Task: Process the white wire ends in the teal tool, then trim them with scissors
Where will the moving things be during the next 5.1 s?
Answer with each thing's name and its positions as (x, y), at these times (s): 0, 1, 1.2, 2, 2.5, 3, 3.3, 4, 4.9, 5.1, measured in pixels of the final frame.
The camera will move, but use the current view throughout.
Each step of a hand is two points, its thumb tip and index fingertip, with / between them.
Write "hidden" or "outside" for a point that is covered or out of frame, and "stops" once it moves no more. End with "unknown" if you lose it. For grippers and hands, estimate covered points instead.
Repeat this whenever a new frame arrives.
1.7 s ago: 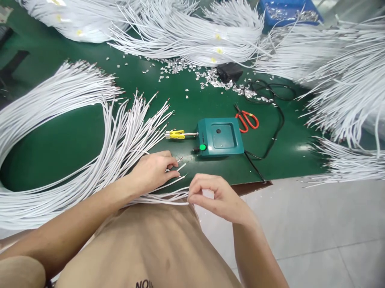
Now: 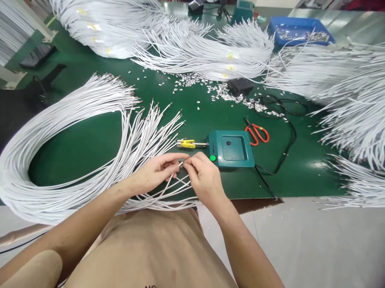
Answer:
white wire: (177, 167) (170, 149) (170, 150) (157, 155) (168, 167) (167, 166) hidden hidden hidden hidden
white wire: hidden hidden hidden hidden hidden (161, 143) (167, 146) (170, 146) (169, 150) (166, 147)
left hand: (181, 166)/(188, 158) (175, 146)/(175, 139) (175, 146)/(177, 140) (165, 144)/(166, 133) (160, 155)/(163, 154) (166, 141)/(165, 144) (168, 147)/(168, 144) (177, 145)/(177, 138) (177, 145)/(177, 139) (173, 142)/(173, 133)
right hand: (188, 162)/(184, 169) (198, 141)/(194, 145) (197, 141)/(194, 144) (155, 172)/(156, 175) (153, 194)/(150, 195) (154, 182)/(154, 186) (174, 141)/(174, 140) (198, 144)/(194, 145) (207, 136)/(208, 125) (191, 144)/(189, 136)

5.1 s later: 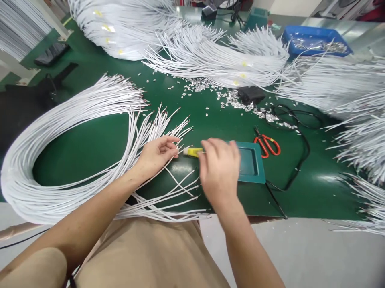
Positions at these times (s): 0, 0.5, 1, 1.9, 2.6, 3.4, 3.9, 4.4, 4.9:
white wire: (172, 154) (164, 164) (170, 174) hidden hidden hidden hidden hidden hidden
white wire: hidden hidden (159, 145) (172, 157) (171, 161) (175, 156) (171, 154) (166, 167) (173, 176)
left hand: (179, 150)/(180, 141) (172, 161)/(171, 160) (161, 146)/(161, 145) (173, 157)/(167, 161) (180, 155)/(182, 147) (184, 154)/(185, 147) (181, 151)/(180, 143) (176, 171)/(182, 173) (169, 147)/(164, 150)
right hand: (199, 155)/(197, 146) (146, 193)/(146, 194) (147, 204)/(143, 207) (179, 154)/(177, 155) (201, 155)/(197, 153) (203, 151)/(203, 148) (214, 147)/(214, 136) (151, 194)/(149, 188) (152, 200)/(150, 203)

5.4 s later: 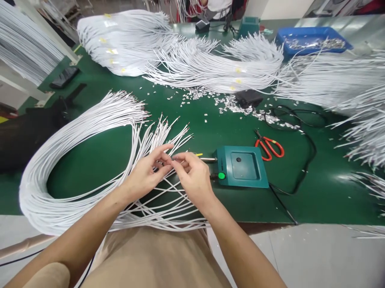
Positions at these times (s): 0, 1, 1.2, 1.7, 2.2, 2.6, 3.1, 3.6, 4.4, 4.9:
white wire: (169, 162) (177, 163) (179, 162) (175, 164) (172, 169) (167, 182) (164, 180) hidden hidden hidden
white wire: hidden hidden hidden hidden hidden hidden (158, 152) (170, 163) (179, 171) (178, 165)
left hand: (172, 165)/(174, 147) (183, 162)/(183, 154) (184, 163)/(185, 155) (180, 162)/(180, 154) (175, 166)/(181, 160) (171, 178)/(179, 171) (162, 150)/(161, 153) (170, 165)/(172, 162) (185, 168)/(185, 160) (184, 161)/(183, 154)
right hand: (176, 160)/(175, 159) (202, 159)/(200, 162) (202, 158)/(202, 158) (215, 153)/(215, 142) (153, 199)/(150, 199) (150, 203)/(147, 200) (151, 204)/(148, 208) (175, 157)/(175, 158) (204, 160)/(201, 162) (205, 158)/(201, 162)

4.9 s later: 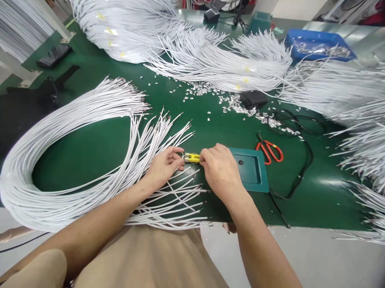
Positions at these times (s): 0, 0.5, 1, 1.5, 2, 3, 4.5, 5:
white wire: (178, 163) (177, 163) (170, 168) (156, 175) hidden hidden hidden hidden
white wire: hidden hidden hidden (164, 147) (176, 161) (177, 163) (150, 183) (146, 181)
left hand: (185, 160)/(184, 152) (183, 161)/(184, 153) (172, 163)/(174, 158) (170, 146)/(169, 148) (179, 164)/(186, 147) (183, 162)/(185, 153) (145, 144)/(147, 141) (144, 142)/(147, 130)
right hand: (206, 159)/(203, 162) (218, 153)/(220, 140) (152, 192)/(151, 191) (158, 187)/(157, 195) (183, 158)/(179, 163) (202, 159)/(200, 159) (155, 200)/(151, 203) (153, 188)/(151, 194)

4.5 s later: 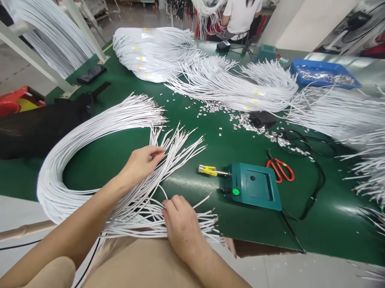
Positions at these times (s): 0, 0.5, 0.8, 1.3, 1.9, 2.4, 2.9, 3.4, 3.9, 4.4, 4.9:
white wire: (161, 154) (161, 152) (181, 180) (188, 187) (193, 175) (192, 174) (190, 175) (174, 177) (161, 187) hidden hidden
white wire: hidden hidden hidden hidden hidden hidden hidden hidden hidden (166, 160) (179, 178)
left hand: (165, 155)/(165, 152) (166, 154)/(168, 142) (182, 182)/(187, 163) (189, 188)/(196, 170) (198, 175)/(199, 165) (197, 174)/(197, 165) (194, 174)/(195, 166) (181, 172)/(180, 167) (142, 156)/(143, 147) (170, 159)/(166, 161) (183, 174)/(184, 158)
right hand: (168, 210)/(164, 212) (170, 197)/(167, 202) (186, 176)/(187, 169) (194, 179)/(192, 182) (213, 169)/(212, 171) (217, 172)/(213, 175) (231, 169)/(235, 158) (162, 209)/(160, 214) (153, 208)/(151, 210) (158, 203)/(158, 196) (187, 183)/(187, 185)

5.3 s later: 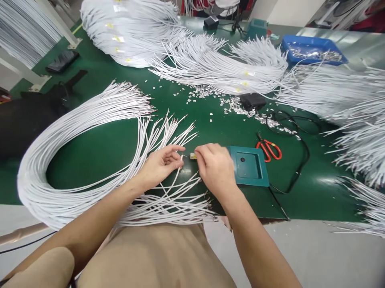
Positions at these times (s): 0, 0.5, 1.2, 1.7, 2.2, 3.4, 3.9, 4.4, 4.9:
white wire: (179, 167) (183, 161) (183, 163) (172, 166) (151, 183) hidden hidden hidden hidden
white wire: hidden hidden hidden hidden (140, 134) (178, 160) (179, 165) (179, 165) (183, 160)
left hand: (184, 163)/(185, 151) (188, 160)/(189, 151) (187, 161)/(188, 152) (180, 160)/(181, 153) (145, 131)/(142, 136) (179, 155)/(177, 155) (186, 162)/(188, 151) (186, 160)/(185, 151) (190, 159)/(190, 151)
right hand: (197, 153)/(195, 155) (209, 157)/(206, 160) (221, 152)/(224, 141) (155, 190)/(156, 193) (158, 204)/(153, 204) (194, 142)/(193, 146) (189, 158)/(185, 161) (207, 157)/(204, 158) (209, 156)/(205, 159)

